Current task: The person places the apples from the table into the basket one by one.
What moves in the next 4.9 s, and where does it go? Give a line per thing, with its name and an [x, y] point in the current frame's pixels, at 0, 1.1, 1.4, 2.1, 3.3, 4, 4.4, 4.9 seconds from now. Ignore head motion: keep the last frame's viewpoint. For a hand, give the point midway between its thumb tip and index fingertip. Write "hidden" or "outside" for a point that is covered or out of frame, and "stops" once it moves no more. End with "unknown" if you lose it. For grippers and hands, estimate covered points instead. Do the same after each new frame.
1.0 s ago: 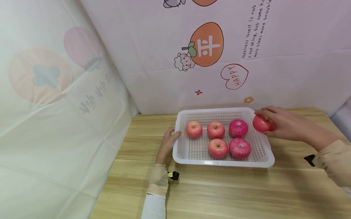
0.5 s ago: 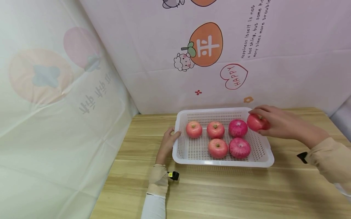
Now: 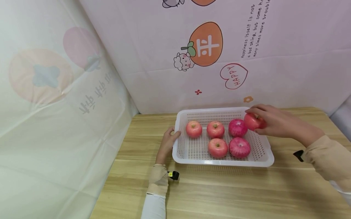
red apple: [254, 121] [243, 122] [240, 123] [229, 123] [215, 128] [207, 133] [203, 136] [199, 139]
right hand: [254, 123] [243, 125] [239, 125] [229, 126] [215, 130] [208, 135] [204, 138] [198, 141]

